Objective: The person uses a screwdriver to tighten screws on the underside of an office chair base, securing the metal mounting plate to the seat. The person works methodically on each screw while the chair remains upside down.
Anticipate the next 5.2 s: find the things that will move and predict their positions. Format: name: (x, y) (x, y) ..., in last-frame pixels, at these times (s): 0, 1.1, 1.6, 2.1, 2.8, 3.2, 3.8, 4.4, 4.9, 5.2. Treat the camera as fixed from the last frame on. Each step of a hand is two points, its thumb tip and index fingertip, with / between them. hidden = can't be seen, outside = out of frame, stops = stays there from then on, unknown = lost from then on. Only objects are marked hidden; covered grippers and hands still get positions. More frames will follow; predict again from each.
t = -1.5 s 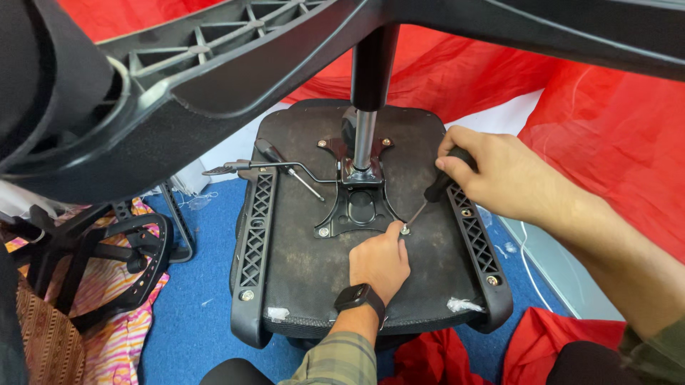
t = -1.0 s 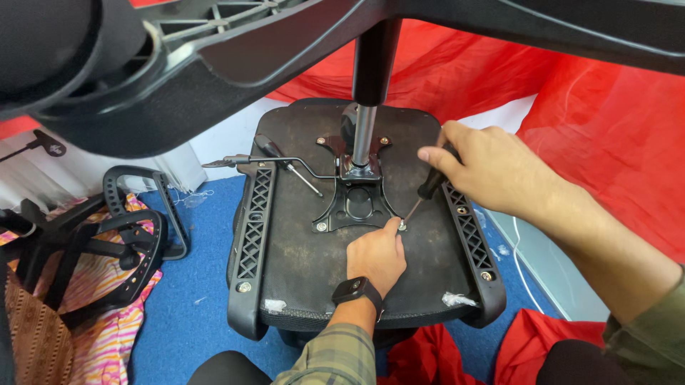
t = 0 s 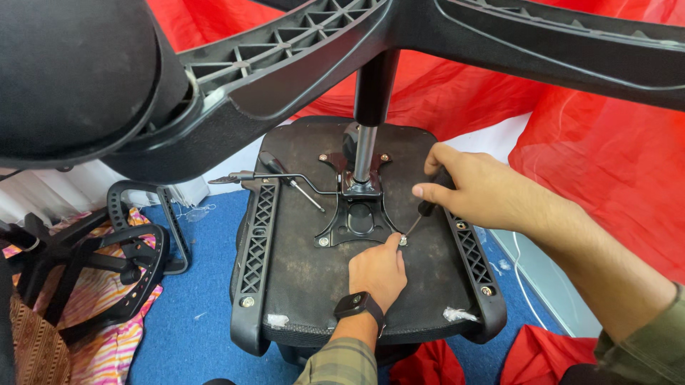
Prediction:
black-handled screwdriver: (427, 204) (424, 204) (448, 199) (442, 207) (434, 206) (434, 204) (425, 202) (430, 203) (427, 203) (430, 209)
right hand: (417, 190)/(433, 175) (429, 212)/(414, 175) (458, 186)/(468, 175) (450, 192)/(458, 181) (438, 188)/(457, 171) (442, 181)/(471, 154) (426, 199)/(418, 166) (440, 184)/(453, 176) (432, 209)/(419, 184) (442, 214)/(425, 201)

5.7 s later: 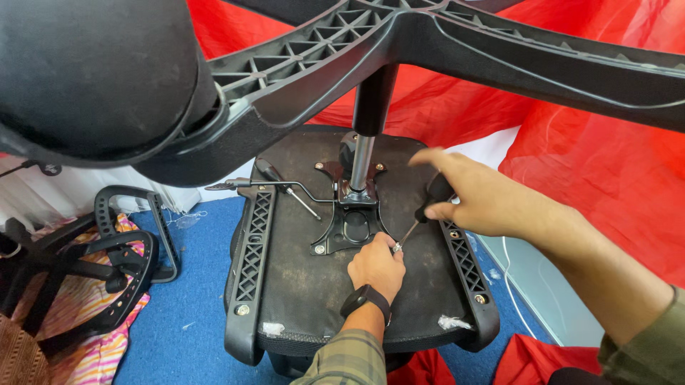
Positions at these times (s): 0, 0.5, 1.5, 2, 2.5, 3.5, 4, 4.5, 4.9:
left hand: (399, 252)/(390, 246) (399, 252)/(388, 248) (399, 250)/(392, 246) (397, 251)/(392, 247) (407, 250)/(398, 249) (413, 245)/(402, 241) (400, 247)/(387, 228) (398, 250)/(395, 242) (398, 251)/(394, 247)
right hand: (424, 213)/(412, 162) (431, 196)/(459, 187) (427, 194)/(451, 159) (433, 195)/(440, 185) (440, 187)/(455, 184) (430, 195)/(439, 179) (431, 205)/(423, 186) (419, 208)/(416, 187) (416, 196)/(407, 161)

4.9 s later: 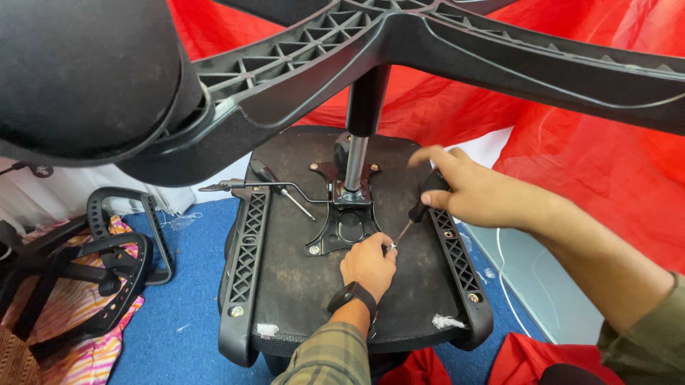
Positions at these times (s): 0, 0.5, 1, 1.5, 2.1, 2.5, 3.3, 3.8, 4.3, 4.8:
right hand: (410, 197)/(402, 162) (426, 193)/(450, 182) (419, 207)/(408, 190) (416, 200)/(421, 155) (426, 204)/(421, 189) (417, 216)/(403, 196) (422, 197)/(429, 156) (429, 196)/(440, 180) (425, 214)/(407, 180) (428, 199)/(448, 172)

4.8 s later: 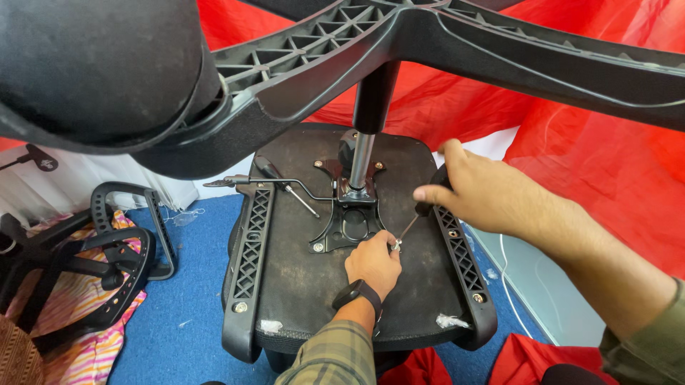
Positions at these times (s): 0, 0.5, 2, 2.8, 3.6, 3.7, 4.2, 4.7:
black-handled screwdriver: (423, 207) (424, 210) (428, 207) (454, 197) (435, 250) (432, 250) stops
silver screw with washer: (397, 244) (397, 243) (405, 241) (400, 246) (420, 265) (421, 265) hidden hidden
left hand: (396, 250)/(393, 244) (396, 251)/(392, 244) (396, 251)/(388, 243) (401, 244)/(390, 241) (415, 257)/(422, 264) (418, 256)/(422, 262) (428, 265)/(415, 259) (425, 257)/(409, 253)
right hand: (433, 197)/(453, 171) (432, 202)/(429, 184) (436, 194)/(452, 184) (483, 183)/(484, 178) (423, 252)/(428, 265) (422, 254)/(424, 268) (424, 256)/(428, 266) (423, 261)/(425, 267)

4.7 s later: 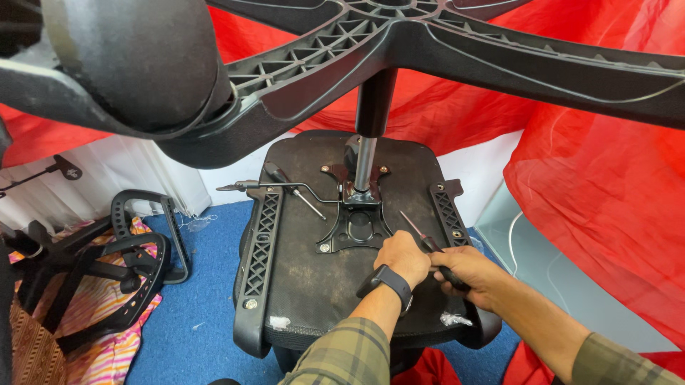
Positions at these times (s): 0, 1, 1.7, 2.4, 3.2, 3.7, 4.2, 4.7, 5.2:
black-handled screwdriver: (432, 248) (442, 214) (452, 247) (465, 216) (420, 225) (412, 219) (407, 220) (401, 221) (406, 212)
black office chair: (361, 197) (361, 197) (361, 197) (375, 193) (375, 190) (368, 189) stops
silver screw with washer: (324, 247) (324, 247) (324, 247) (324, 247) (324, 247) (324, 247) (324, 247) (383, 249) (383, 247)
left hand: (428, 255)/(413, 251) (336, 242)/(324, 236) (321, 248)/(317, 239) (356, 252)/(350, 245) (375, 251)/(370, 244) (380, 251)/(378, 244) (378, 253)/(375, 248) (382, 261)/(384, 243) (382, 261)/(382, 242)
right hand: (427, 259)/(428, 265) (435, 233)/(438, 236) (457, 272)/(471, 259) (469, 234)/(479, 225) (427, 222)/(440, 202) (410, 205)/(430, 197) (401, 201)/(429, 198) (402, 217)/(415, 200) (410, 211)/(403, 190)

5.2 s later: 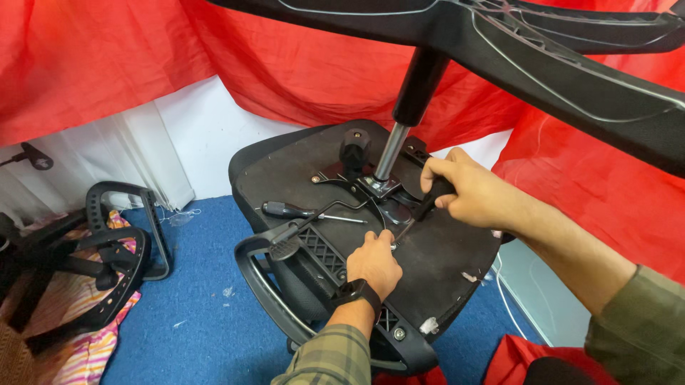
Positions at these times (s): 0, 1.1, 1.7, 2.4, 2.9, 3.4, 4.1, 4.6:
right hand: (427, 208)/(420, 186) (427, 200)/(433, 186) (420, 197)/(441, 182) (417, 198)/(443, 166) (424, 197)/(436, 186) (420, 214)/(410, 179) (413, 206)/(405, 161) (437, 194)/(456, 189)

